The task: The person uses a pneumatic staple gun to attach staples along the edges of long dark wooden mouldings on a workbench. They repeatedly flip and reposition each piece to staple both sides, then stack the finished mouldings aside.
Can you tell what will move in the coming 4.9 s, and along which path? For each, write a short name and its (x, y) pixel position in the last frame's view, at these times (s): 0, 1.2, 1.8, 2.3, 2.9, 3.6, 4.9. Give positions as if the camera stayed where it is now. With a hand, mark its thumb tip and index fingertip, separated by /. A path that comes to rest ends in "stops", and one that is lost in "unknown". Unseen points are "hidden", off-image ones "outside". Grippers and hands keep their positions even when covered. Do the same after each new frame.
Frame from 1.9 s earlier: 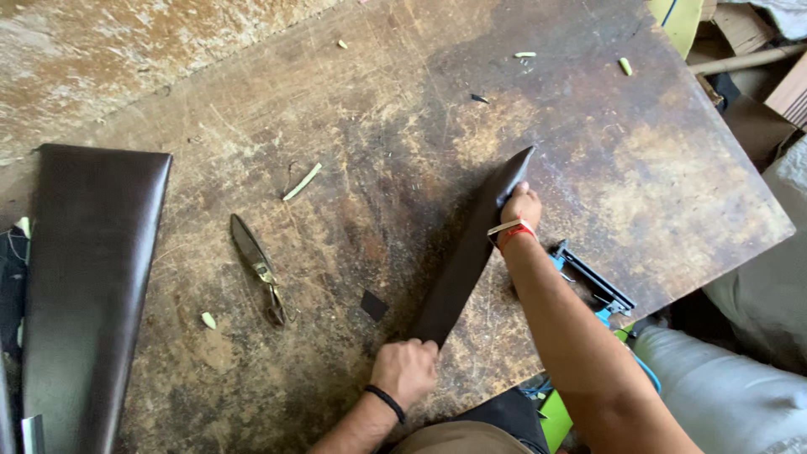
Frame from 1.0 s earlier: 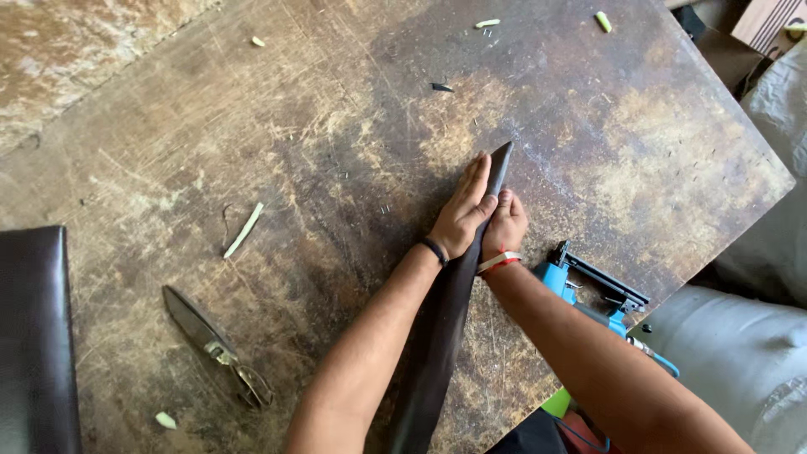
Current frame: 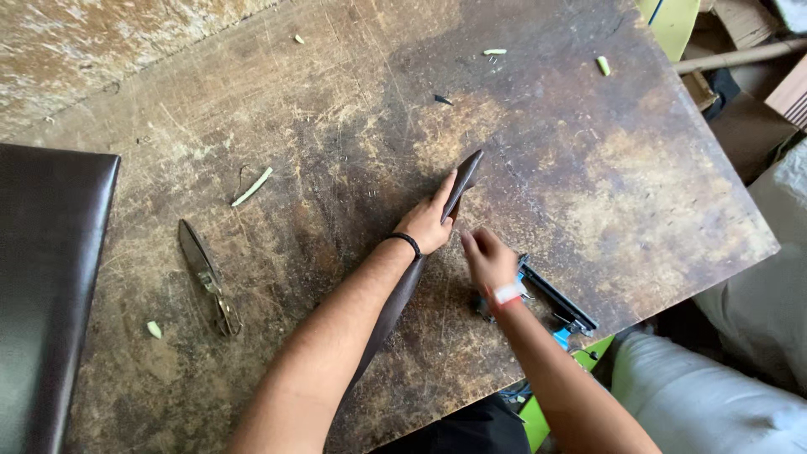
long narrow moulding covered in dark leather: (406, 280) (402, 264) (398, 263) (400, 269) (391, 315) (380, 312) (375, 294)
blue pneumatic staple gun: (542, 300) (509, 192) (487, 205) (526, 219) (534, 241) (534, 241) (466, 225)
left hand: (451, 223)/(451, 168) (439, 214)/(444, 158) (434, 217)/(440, 156) (443, 218)/(442, 158) (426, 239)/(428, 205) (446, 226)/(437, 183) (406, 251)/(408, 199)
right hand: (464, 235)/(469, 242) (498, 204)/(510, 198) (482, 221)/(493, 211) (505, 239)/(525, 202) (455, 239)/(440, 236) (447, 232)/(435, 231) (463, 239)/(482, 236)

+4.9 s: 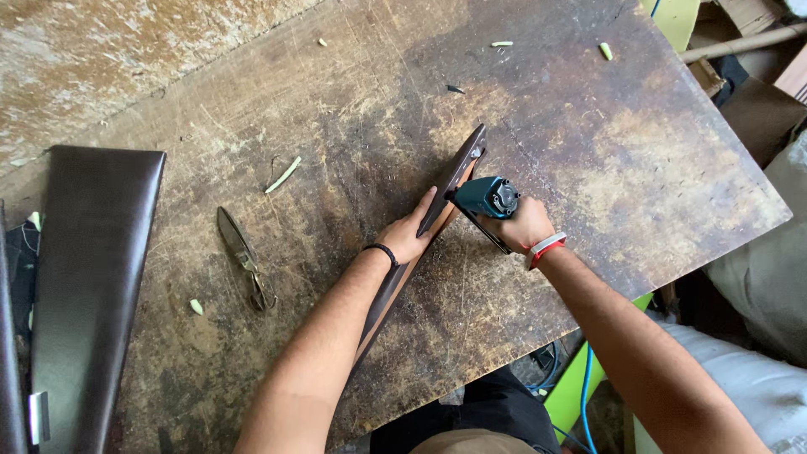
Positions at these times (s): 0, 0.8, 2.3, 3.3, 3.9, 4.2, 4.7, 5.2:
long narrow moulding covered in dark leather: (401, 277) (403, 278) (431, 259) (404, 268) (401, 275) (404, 272) (409, 247) (421, 248)
blue pneumatic staple gun: (487, 207) (494, 224) (538, 241) (518, 209) (480, 208) (467, 228) (523, 231) (528, 238)
left hand: (429, 236)/(430, 186) (429, 245)/(425, 191) (474, 213)/(462, 168) (429, 230)/(422, 180) (427, 233)/(422, 179) (423, 239)/(421, 178) (436, 198)/(422, 143) (406, 258)/(404, 232)
right hand: (484, 221)/(502, 220) (495, 244)/(509, 234) (463, 225)/(453, 220) (505, 231)/(522, 217) (476, 225)/(490, 228) (464, 246)/(479, 242) (480, 240)/(491, 217) (448, 218)/(437, 226)

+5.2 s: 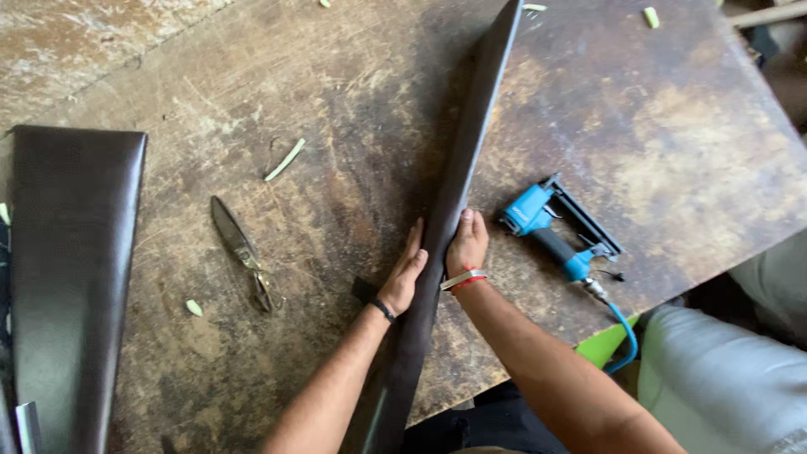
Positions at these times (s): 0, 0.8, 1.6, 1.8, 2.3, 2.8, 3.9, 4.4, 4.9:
long narrow moulding covered in dark leather: (439, 240) (441, 216) (422, 236) (423, 228) (424, 225) (420, 230) (442, 215) (450, 194) (437, 200)
blue pneumatic staple gun: (559, 230) (559, 230) (522, 201) (500, 189) (481, 205) (469, 236) (548, 237) stops
left hand: (424, 251)/(419, 221) (443, 232)/(424, 191) (428, 235)/(420, 180) (427, 234)/(418, 180) (426, 236)/(417, 177) (423, 243)/(413, 178) (419, 266)/(413, 232) (461, 221)/(446, 174) (440, 234)/(421, 185)
right hand: (469, 207)/(455, 215) (458, 207)/(444, 210) (504, 223)/(522, 210) (487, 204)/(498, 199) (474, 223)/(487, 215) (465, 253)/(484, 249) (466, 201)/(451, 206) (464, 201)/(449, 210) (448, 190)/(436, 194)

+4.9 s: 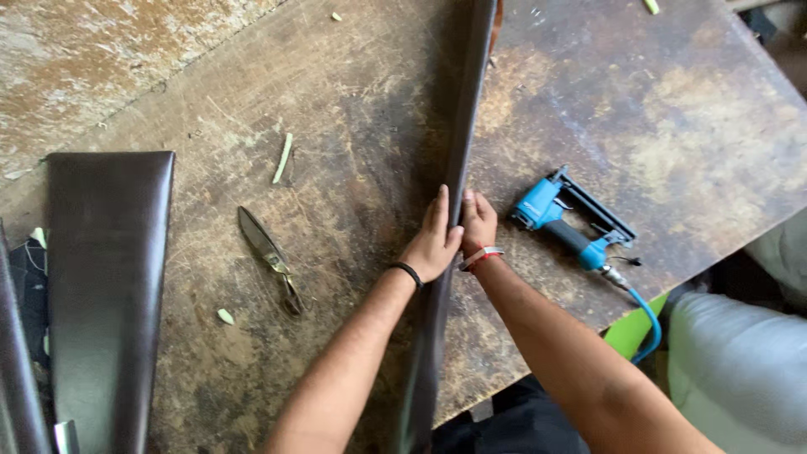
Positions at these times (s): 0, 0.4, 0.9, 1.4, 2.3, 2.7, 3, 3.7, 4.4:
long narrow moulding covered in dark leather: (455, 195) (449, 204) (445, 201) (445, 205) (458, 201) (455, 209) (461, 185) (449, 184) (443, 184)
blue pneumatic staple gun: (570, 221) (562, 211) (499, 172) (487, 205) (544, 239) (544, 239) (544, 239) (541, 235) (494, 191)
left hand: (460, 228)/(439, 181) (452, 224)/(437, 170) (440, 226)/(426, 174) (440, 227)/(426, 172) (468, 202)/(443, 163) (442, 250)/(431, 220) (474, 228)/(453, 184) (444, 247)/(425, 194) (437, 241)/(420, 191)
right hand: (465, 185)/(453, 190) (533, 242)/(569, 194) (493, 191)/(507, 182) (487, 225)/(500, 217) (468, 226)/(454, 246) (475, 221)/(462, 227) (470, 224)/(462, 232) (497, 248)/(520, 222) (485, 204)/(496, 206)

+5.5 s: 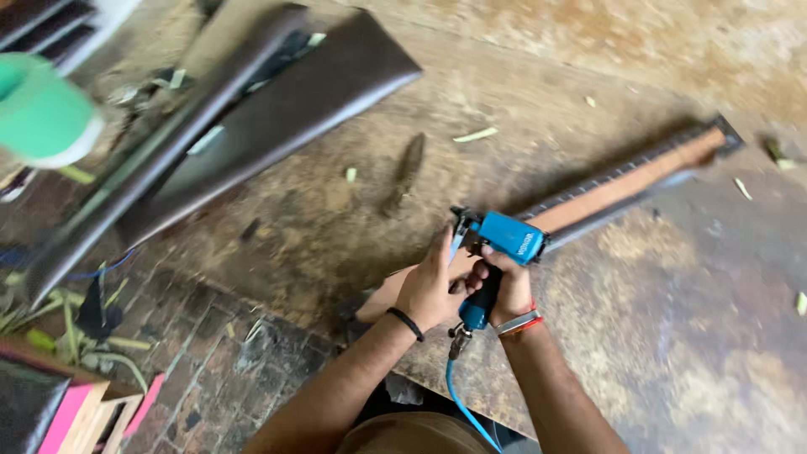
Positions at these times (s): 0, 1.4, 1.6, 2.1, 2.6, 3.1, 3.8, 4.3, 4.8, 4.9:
long narrow moulding covered in dark leather: (561, 212) (561, 212) (561, 212) (561, 212) (561, 212) (561, 212) (561, 212) (561, 212) (573, 244) (577, 256)
blue pneumatic staple gun: (494, 259) (292, 203) (299, 215) (293, 295) (261, 367) outside (437, 431) (501, 382) (588, 382) (585, 387)
silver strip of staples: (204, 140) (204, 140) (204, 140) (229, 153) (275, 249) hidden hidden hidden hidden hidden
left hand: (464, 281)/(444, 226) (208, 221)/(211, 214) (225, 192)/(219, 174) (244, 170)/(240, 161) (291, 258)/(312, 248) (347, 416)/(358, 416) (426, 370)/(429, 391) (475, 331)/(481, 344) (435, 283)/(433, 280) (438, 310)/(439, 309)
right hand: (485, 250)/(475, 253) (336, 194)/(322, 190) (341, 210)/(327, 204) (333, 306)/(331, 289) (300, 385)/(306, 362) outside/(373, 443) (467, 429)/(454, 402) (510, 373)/(500, 362) (555, 385)/(575, 363) (540, 366)/(551, 359)

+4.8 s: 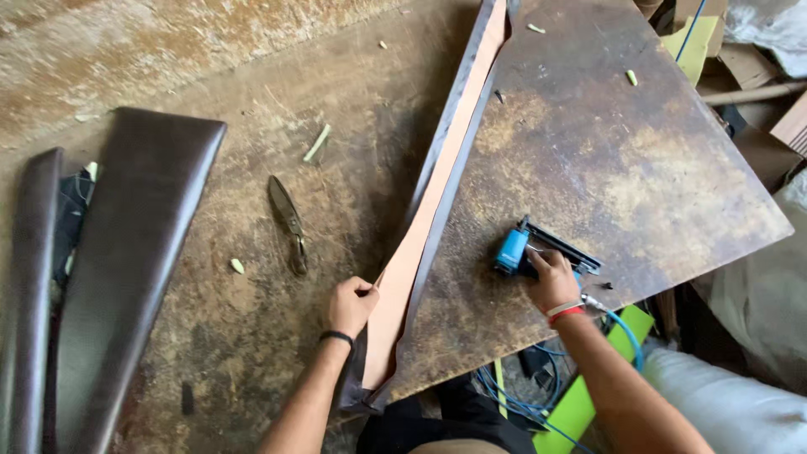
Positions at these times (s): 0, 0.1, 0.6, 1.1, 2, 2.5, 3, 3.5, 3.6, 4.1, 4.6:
long narrow moulding covered in dark leather: (448, 164) (456, 172) (458, 200) (463, 202) (461, 189) (452, 188) (451, 182) (451, 181) (451, 180) (450, 188) (458, 184)
blue pneumatic staple gun: (542, 255) (543, 261) (544, 265) (544, 265) (544, 265) (541, 266) (497, 201) (484, 217) (481, 224) (473, 251) (540, 256)
left hand: (376, 285)/(373, 284) (396, 305)/(396, 303) (429, 314)/(412, 274) (445, 259)/(435, 229) (449, 255)/(436, 212) (440, 248)/(431, 200) (439, 246)/(429, 199) (436, 247)/(428, 198) (434, 249)/(428, 198) (435, 267)/(427, 200) (443, 247)/(445, 194)
right hand: (525, 276)/(524, 248) (504, 274)/(506, 261) (465, 223)/(449, 231) (474, 227)/(461, 227) (458, 222)/(447, 228) (514, 291)/(536, 246) (486, 212)/(496, 206) (477, 231)/(486, 216) (474, 239)/(483, 220) (463, 264)/(481, 259) (504, 275)/(513, 240)

